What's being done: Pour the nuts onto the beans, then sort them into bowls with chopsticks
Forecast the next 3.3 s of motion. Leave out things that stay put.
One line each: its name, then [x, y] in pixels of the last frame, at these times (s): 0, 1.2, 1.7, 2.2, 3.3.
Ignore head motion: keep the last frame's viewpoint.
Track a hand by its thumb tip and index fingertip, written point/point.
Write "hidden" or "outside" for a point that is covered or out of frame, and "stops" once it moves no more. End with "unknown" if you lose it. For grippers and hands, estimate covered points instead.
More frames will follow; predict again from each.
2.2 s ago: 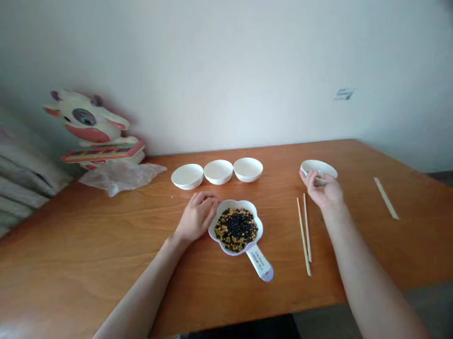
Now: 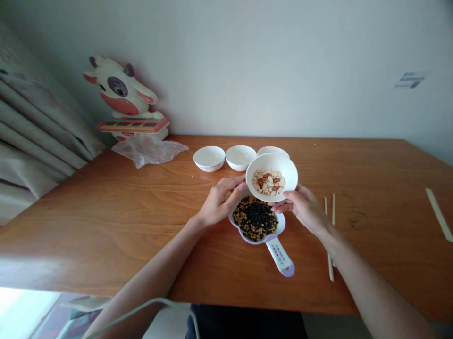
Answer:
white bowl: [272, 177] [264, 186] stops
pile of peanuts: [269, 183] [262, 190] [261, 193] [260, 198] [255, 214]
left hand: [245, 189]/[252, 178] [241, 192]/[246, 193] [239, 195]/[247, 189] [238, 195]/[245, 190] [238, 196]/[247, 182]
right hand: [281, 193]/[276, 187] [276, 199]/[271, 193] [275, 201]/[271, 187] [276, 203]/[272, 186] [281, 202]/[277, 179]

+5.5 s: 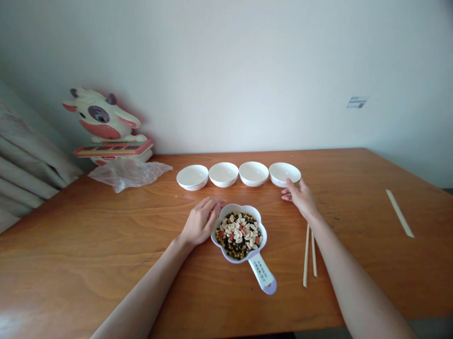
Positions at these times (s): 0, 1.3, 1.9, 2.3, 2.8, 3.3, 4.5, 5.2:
left hand: [220, 207]/[227, 204] [217, 208]/[225, 206] [217, 204]/[223, 205] [226, 211]/[223, 201] [232, 221]/[234, 213] [228, 217]/[232, 209] [214, 198]/[218, 199] [221, 202]/[222, 205]

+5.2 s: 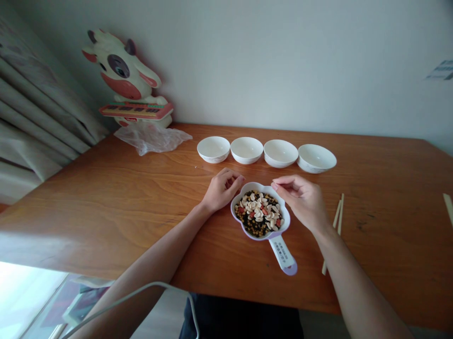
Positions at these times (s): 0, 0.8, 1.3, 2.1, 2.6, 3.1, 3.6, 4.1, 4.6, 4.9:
purple flower-shaped scoop: [260, 211] [260, 211] [260, 211] [260, 211] [259, 210] [253, 217] [259, 215] [270, 208] stops
pile of peanuts: [260, 208] [260, 208] [260, 208] [260, 208] [259, 209] [254, 216] [258, 215] [268, 207] stops
left hand: [243, 178]/[244, 182] [244, 178]/[244, 182] [237, 173]/[235, 187] [233, 175]/[226, 157] [248, 264]/[247, 268] [248, 266]/[241, 247] [232, 245]/[236, 232] [234, 203]/[222, 195] [216, 194]/[218, 192] [216, 208]/[219, 198]
right hand: [274, 187]/[275, 182] [284, 178]/[278, 176] [293, 174]/[296, 194] [293, 175]/[290, 166] [294, 253]/[296, 266] [261, 276]/[257, 288] [288, 213]/[294, 226] [293, 223]/[298, 236] [317, 230]/[313, 234] [314, 239]/[317, 224]

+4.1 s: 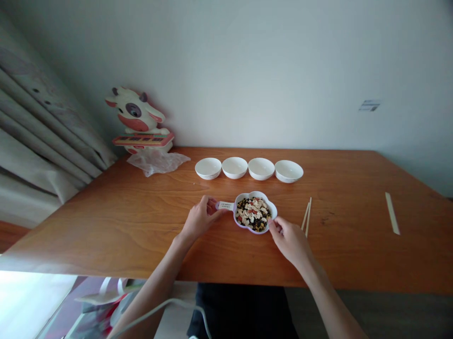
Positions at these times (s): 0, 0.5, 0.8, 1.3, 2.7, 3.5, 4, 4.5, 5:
left hand: [225, 210]/[216, 205] [211, 203]/[213, 202] [211, 214]/[214, 207] [217, 233]/[219, 237] [218, 232]/[218, 230] [222, 188]/[222, 181] [226, 175]/[223, 167] unknown
right hand: [270, 221]/[275, 232] [287, 225]/[285, 229] [285, 232]/[286, 221] [278, 236]/[281, 223] [284, 231]/[287, 218] [278, 192]/[279, 184] [275, 179]/[275, 171] unknown

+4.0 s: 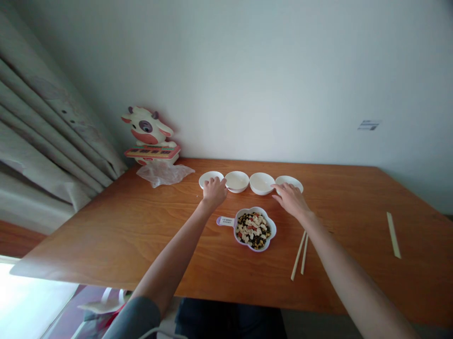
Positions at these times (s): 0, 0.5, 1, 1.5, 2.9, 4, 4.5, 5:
white bowl: [290, 185] [291, 188] [293, 191] [297, 199] [297, 204] stops
white bowl: [211, 180] [210, 184] [209, 188] [209, 192] [208, 196] stops
white bowl: [236, 182] [236, 185] [236, 189] [237, 194] stops
white bowl: [262, 184] [263, 187] [264, 191] [265, 198] stops
pair of wooden chopsticks: [303, 246] [303, 246] [303, 246] [303, 246] [299, 246] [284, 255] [272, 248] [272, 247]
pile of peanuts: [253, 227] [253, 227] [253, 227] [253, 227] [246, 234] stops

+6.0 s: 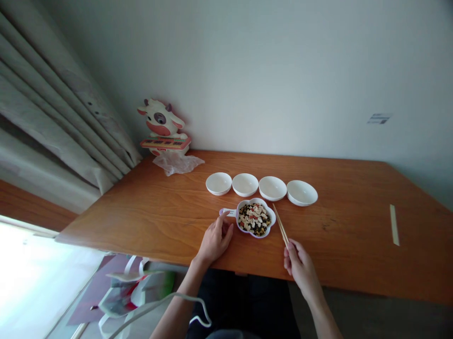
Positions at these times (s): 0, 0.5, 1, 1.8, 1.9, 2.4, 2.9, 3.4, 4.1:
pair of wooden chopsticks: [283, 233] [261, 242] [255, 258] [256, 260] [256, 259] [257, 261] [257, 261] [259, 260] [257, 256]
left hand: [232, 226]/[231, 212] [260, 252]/[263, 258] [258, 248]/[265, 256] [256, 245]/[269, 254] [257, 246]/[269, 254] [262, 252]/[269, 258] [258, 252]/[263, 258] [260, 255]/[262, 259] [257, 249]/[260, 254]
right hand: [289, 241]/[284, 240] [271, 268]/[264, 262] [261, 269]/[252, 269] [261, 268]/[251, 271] [261, 268]/[251, 270] [261, 272]/[253, 273] [261, 273]/[255, 274] [261, 275]/[257, 277] [262, 272]/[255, 272]

